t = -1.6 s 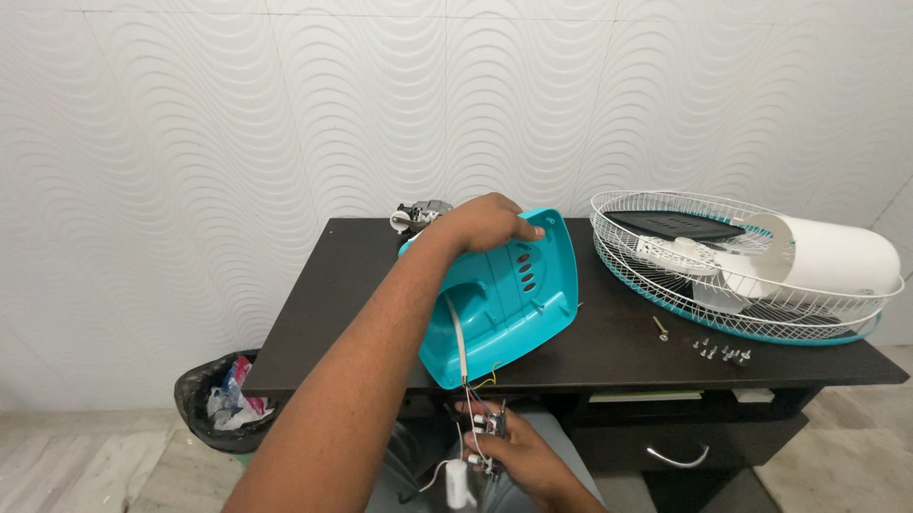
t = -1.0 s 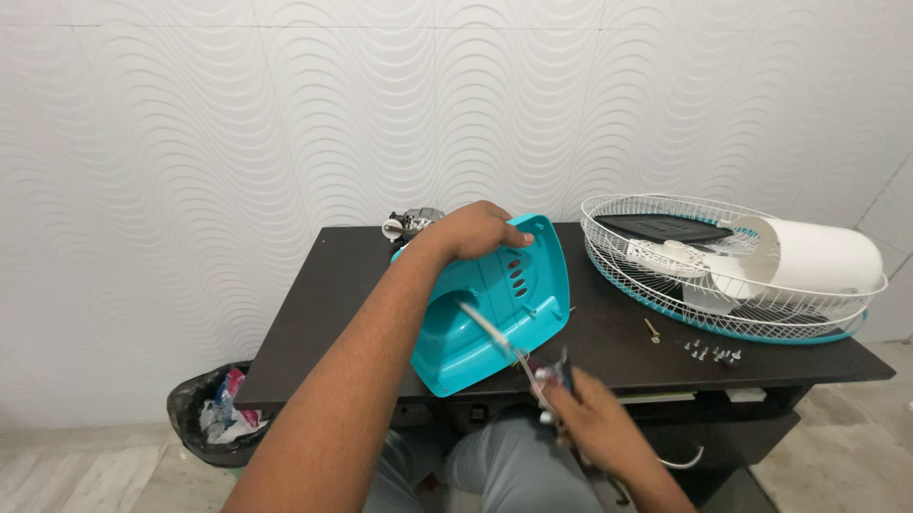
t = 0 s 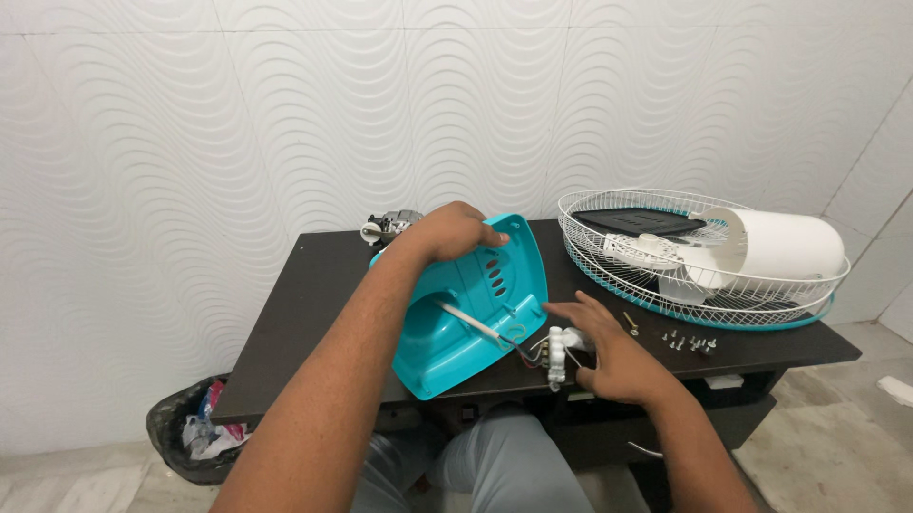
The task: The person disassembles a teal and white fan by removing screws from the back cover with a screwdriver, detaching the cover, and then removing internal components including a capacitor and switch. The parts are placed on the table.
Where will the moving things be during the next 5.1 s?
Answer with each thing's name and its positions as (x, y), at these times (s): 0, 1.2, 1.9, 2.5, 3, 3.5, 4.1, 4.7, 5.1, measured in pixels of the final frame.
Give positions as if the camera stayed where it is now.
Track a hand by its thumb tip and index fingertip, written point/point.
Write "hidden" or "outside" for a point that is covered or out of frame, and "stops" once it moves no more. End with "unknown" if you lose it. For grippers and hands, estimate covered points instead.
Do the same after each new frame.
teal fan stand with motor: (454, 301) (450, 296) (449, 297) (453, 295) (455, 293) (456, 291) (457, 287) (460, 278) (454, 284)
white switch and capacitor assembly: (562, 351) (574, 314) stops
yellow-handled screwdriver: hidden (524, 333) (531, 340) (539, 347) (462, 371) (433, 385) (498, 358) (539, 328) (546, 326)
left hand: (502, 242)/(484, 240) (503, 227)/(475, 237) (501, 224)/(470, 235) (505, 223)/(475, 233) (505, 221)/(472, 230) (511, 220)/(482, 234) (379, 293)/(348, 272) (336, 282)/(307, 274) (342, 274)/(295, 271)
right hand: (587, 378)/(545, 305) (533, 318)/(537, 302) (535, 325)/(541, 318) (521, 351)/(530, 336) (429, 381)/(447, 354) (433, 387)/(444, 375) (484, 361)/(484, 330) (516, 338)/(525, 340) (523, 340)/(521, 335)

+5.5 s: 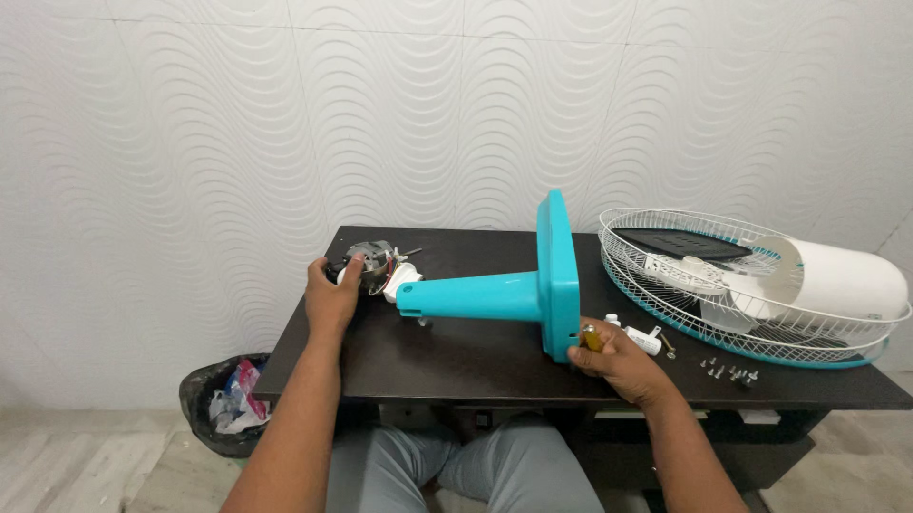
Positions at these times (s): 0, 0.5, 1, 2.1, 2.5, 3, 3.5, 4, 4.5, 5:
teal fan stand with motor: (485, 296) (495, 287) (499, 284) (494, 283) (490, 279) (486, 277) (500, 265) (455, 249) (455, 242) (463, 244)
yellow-handled screwdriver: (592, 341) (605, 319) (620, 314) (599, 316) (561, 325) (523, 322) (437, 379) (475, 365) (537, 343) (611, 346)
left hand: (357, 260)/(321, 262) (329, 264)/(331, 292) (320, 279)/(322, 303) (325, 285)/(337, 290) (344, 296)/(339, 289) (361, 304)/(352, 313) (381, 298)/(387, 298) (420, 322)/(396, 304) (488, 358)/(454, 296) (528, 357)/(481, 299)
right hand: (564, 351)/(552, 333) (576, 327)/(581, 323) (595, 310)/(598, 303) (585, 312)/(591, 290) (553, 331)/(557, 289) (518, 327)/(511, 297) (404, 386)/(445, 324) (460, 364)/(473, 328) (515, 349)/(524, 340) (620, 331)/(583, 330)

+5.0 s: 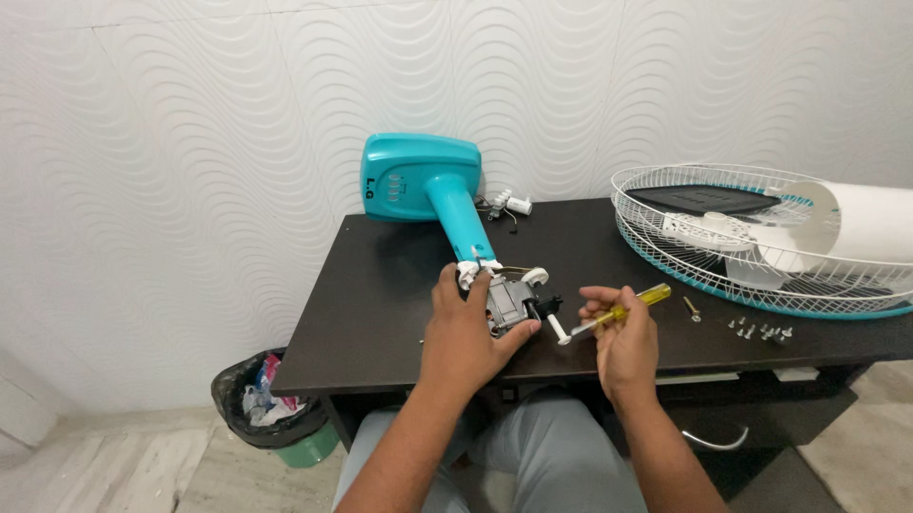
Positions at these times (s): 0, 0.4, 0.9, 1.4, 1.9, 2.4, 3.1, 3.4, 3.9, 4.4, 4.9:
yellow-handled screwdriver: (622, 309) (609, 308) (591, 321) (605, 361) (561, 361) stops
left hand: (535, 328)/(483, 273) (557, 300)/(529, 268) (544, 293)/(530, 281) (553, 302)/(517, 296) (554, 297)/(524, 295) (555, 298)/(525, 293) (557, 299)/(523, 297) (558, 298)/(533, 295) stops
right hand: (630, 293)/(591, 295) (587, 305)/(585, 303) (611, 309)/(576, 306) (600, 369)/(590, 341) (571, 375)/(556, 355) (572, 378)/(555, 360) (568, 374)/(552, 358) (567, 373)/(553, 356) (571, 374)/(556, 358) (568, 371)/(556, 357) (564, 370)/(556, 356)

